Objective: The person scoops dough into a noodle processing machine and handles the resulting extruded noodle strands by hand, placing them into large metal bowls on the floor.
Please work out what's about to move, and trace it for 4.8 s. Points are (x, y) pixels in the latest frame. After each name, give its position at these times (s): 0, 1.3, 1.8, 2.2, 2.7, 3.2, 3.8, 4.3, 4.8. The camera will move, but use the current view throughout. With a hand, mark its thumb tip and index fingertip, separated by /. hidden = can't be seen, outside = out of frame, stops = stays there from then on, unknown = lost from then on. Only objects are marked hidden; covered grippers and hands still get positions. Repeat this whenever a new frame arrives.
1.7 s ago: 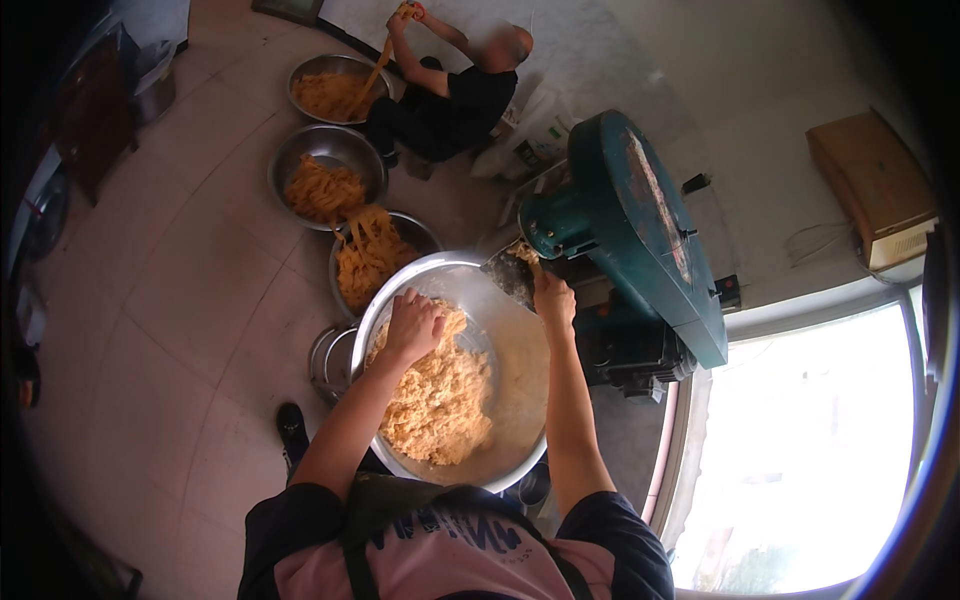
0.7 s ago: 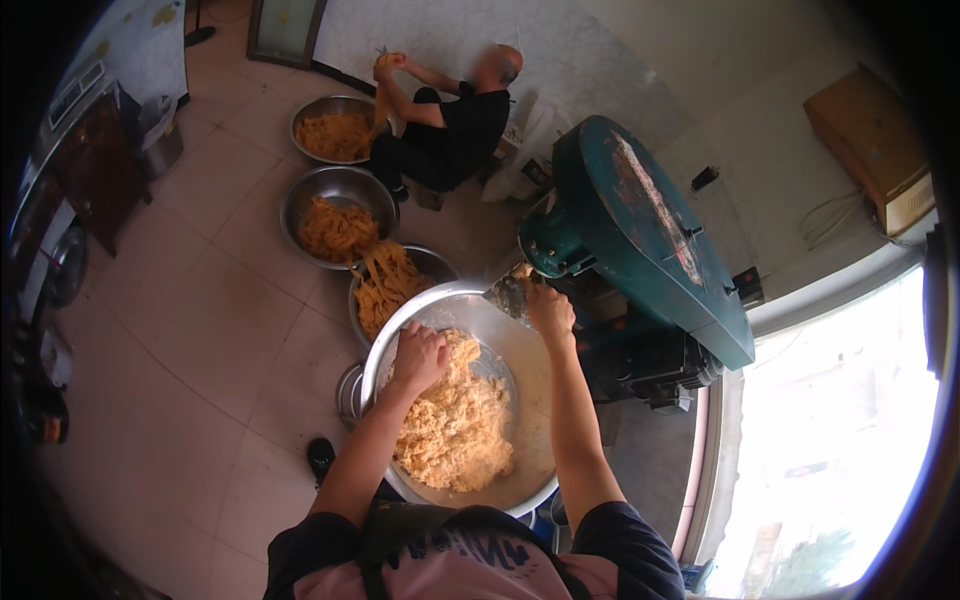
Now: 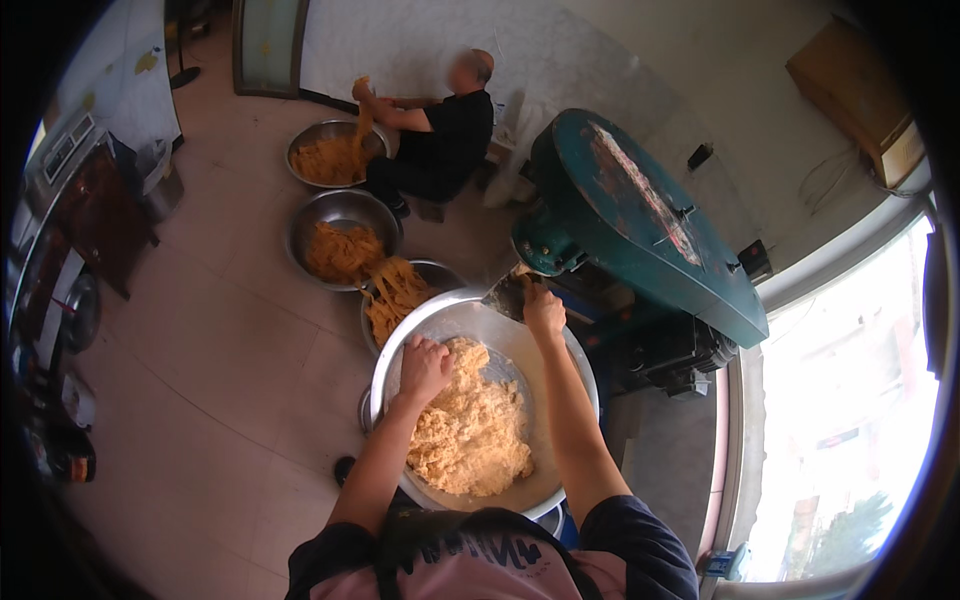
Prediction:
wooden stick: (528, 283) (546, 446) stops
crumbly yellow dough mass: (468, 426) (468, 426) (468, 426) (468, 426) (469, 428) (496, 432) (462, 428) (483, 435) (560, 427)
small dough lump: hidden (468, 353) (525, 402) (555, 412) stops
left hand: (452, 356)/(444, 356) (468, 367)/(452, 328) (512, 415)/(510, 359) (442, 448)/(471, 401) (446, 442)/(468, 432) (455, 440)/(460, 426) (403, 462)/(422, 404) (435, 463)/(439, 429) (513, 402)/(521, 350)
right hand: (528, 284)/(532, 288) (546, 461)/(554, 456) stops

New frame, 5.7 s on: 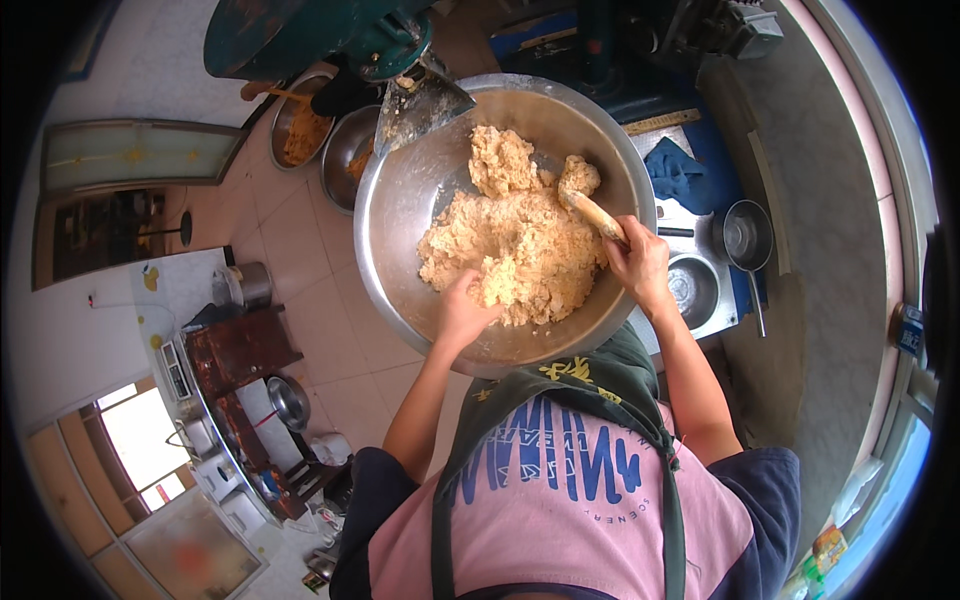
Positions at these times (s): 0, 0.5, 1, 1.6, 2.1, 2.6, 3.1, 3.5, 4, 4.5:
wooden stick: (598, 217) (599, 218) (596, 217) (596, 218) (595, 219) (594, 223) (579, 184) (499, 226) (517, 226) (449, 125)
left hand: (498, 304)/(476, 266) (495, 239)/(450, 163) (470, 254)/(440, 245) (476, 231)/(457, 220) (498, 167)/(435, 159) (551, 200)/(504, 145) (512, 199)/(504, 172) (483, 296)/(474, 282) (426, 221)/(381, 188) (420, 118)/(399, 111)
right hand: (609, 239)/(615, 226) (610, 241)/(616, 227) (610, 240)/(616, 227) (611, 242)/(617, 227) (609, 241)/(614, 228) (610, 245)/(617, 234) (590, 212)/(599, 185) (496, 234)/(497, 230) (536, 236)/(532, 215) (469, 135)/(460, 109)

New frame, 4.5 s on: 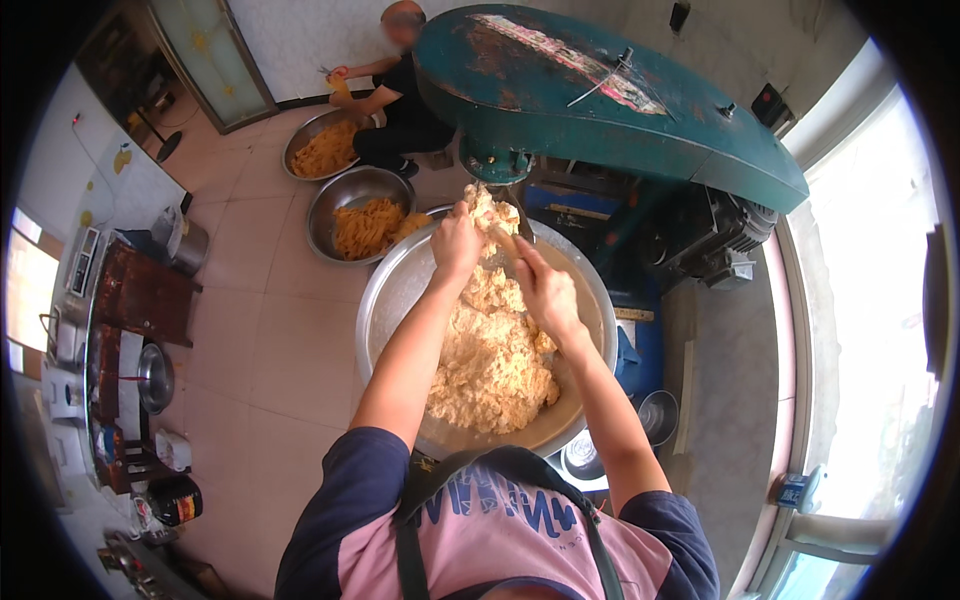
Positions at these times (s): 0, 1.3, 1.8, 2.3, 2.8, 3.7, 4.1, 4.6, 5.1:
wooden stick: (510, 247) (507, 200) (511, 209) (501, 196) (501, 203) (505, 207) (495, 211) (518, 201) (507, 198)
left hand: (475, 225)/(463, 208) (431, 325)/(422, 336) (445, 333)/(440, 330) (440, 324)/(436, 324) (440, 321)/(434, 322) (440, 324)/(435, 325) (441, 326)/(436, 328) (445, 326)/(439, 329) (436, 324)/(429, 323)
right hand: (522, 264)/(523, 242) (507, 213)/(507, 197) (506, 211)/(509, 199) (495, 208)/(492, 184) (503, 206)/(512, 208) (503, 210)/(506, 205) (497, 214)/(495, 209) (522, 212)/(527, 210) (502, 203)/(508, 197)

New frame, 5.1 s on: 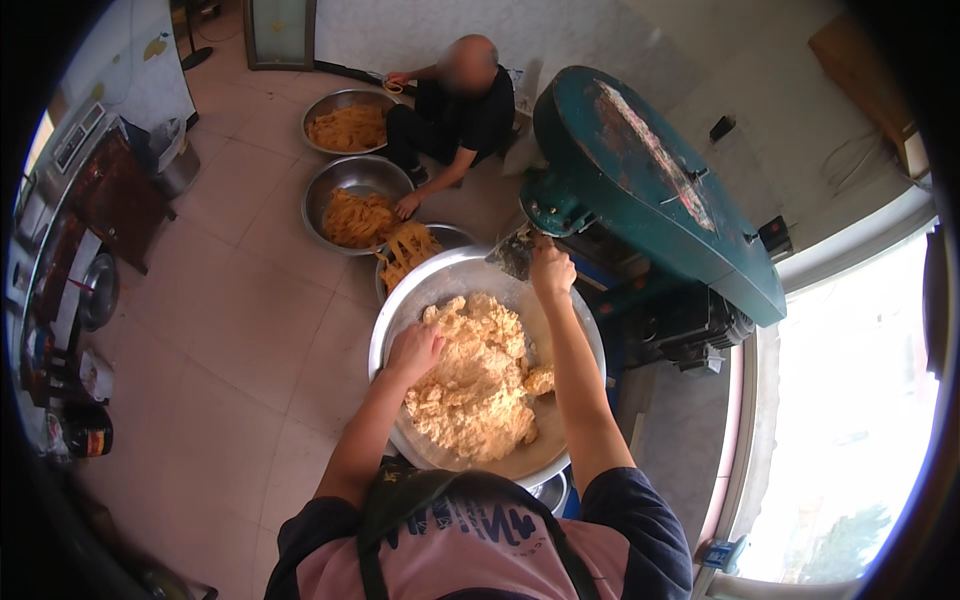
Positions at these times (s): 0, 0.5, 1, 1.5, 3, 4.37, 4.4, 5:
wooden stick: (542, 244) (561, 382) (572, 394) (565, 394) (446, 411) (532, 280) (534, 279) (534, 253)
left hand: (442, 341)/(434, 337) (471, 332)/(429, 300) (489, 358)/(475, 332) (477, 362)/(519, 320) (439, 373)/(437, 355) (505, 275)/(494, 251) (507, 275)/(495, 253) (476, 355)/(476, 341)
right hand: (536, 248)/(541, 244) (561, 400)/(573, 382) (566, 411)/(581, 395) (559, 412)/(575, 397) (442, 422)/(447, 386) (537, 293)/(538, 273) (537, 292)/(538, 272) (530, 257)/(530, 250)

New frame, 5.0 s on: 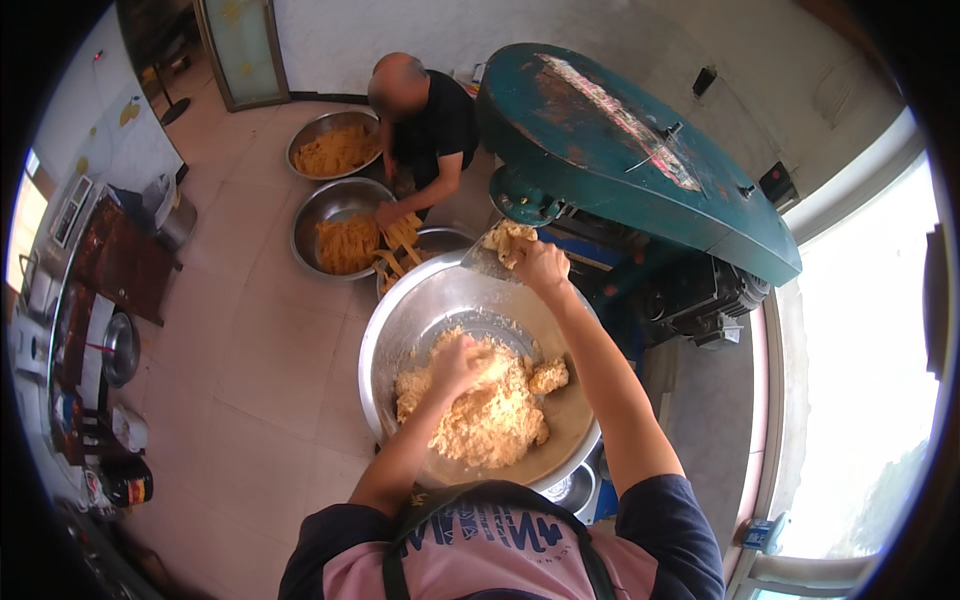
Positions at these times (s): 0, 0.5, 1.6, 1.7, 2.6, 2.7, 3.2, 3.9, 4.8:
left hand: (475, 361)/(474, 347) (411, 365)/(419, 335) (452, 361)/(449, 357) (453, 363)/(451, 360) (456, 362)/(457, 357) (456, 367)/(456, 363) stops
right hand: (516, 253)/(515, 245) (520, 264)/(512, 253) (530, 272)/(535, 256) (530, 273)/(532, 252) (510, 242)/(516, 233) (513, 244)/(520, 240) (527, 247)/(529, 243) (519, 249)/(520, 228) (513, 271)/(506, 254)

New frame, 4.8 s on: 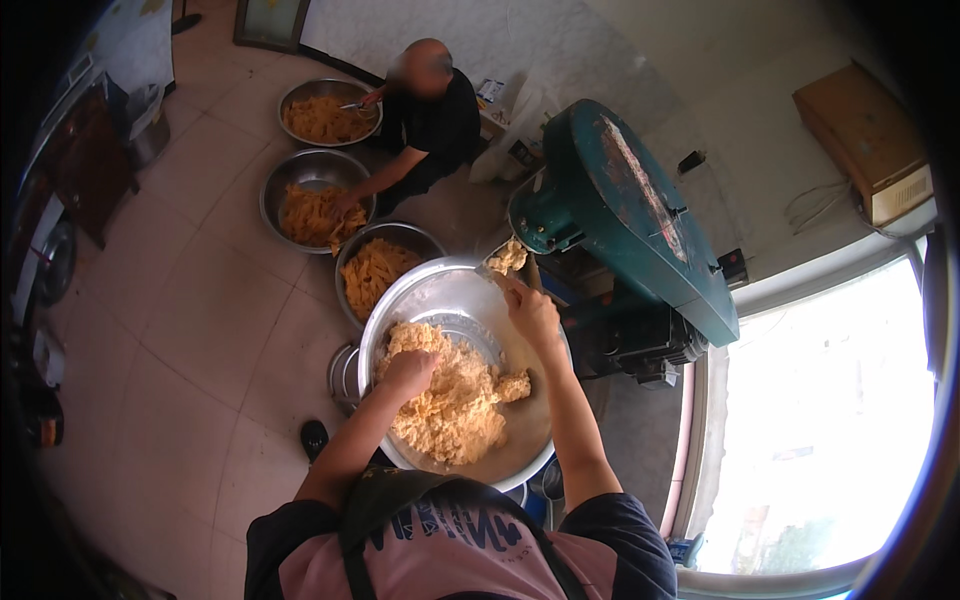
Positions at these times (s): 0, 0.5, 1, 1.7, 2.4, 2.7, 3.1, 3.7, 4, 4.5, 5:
wooden stick: (534, 276) (533, 272) (531, 269) (517, 264) (515, 253) (526, 268) (513, 257) (528, 264) (545, 361) (551, 401) (549, 403)
left hand: (430, 367)/(430, 365) (426, 366)/(426, 366) (422, 365)/(421, 366) (423, 367)/(420, 368) (419, 368)/(418, 365) (423, 373)/(418, 369) (420, 370)/(419, 368) (422, 361)/(417, 357) (438, 396)/(452, 361) (479, 397)/(488, 365) (428, 434)/(469, 448)
right hand: (516, 289)/(512, 272) (525, 282)/(510, 253) (528, 281)/(525, 273) (512, 264)/(516, 268) (513, 263)/(517, 257) (526, 276)/(522, 270) (506, 267)/(512, 259) (524, 274)/(527, 272) (543, 377)/(548, 368) (543, 419)/(553, 411) (543, 419)/(553, 412)

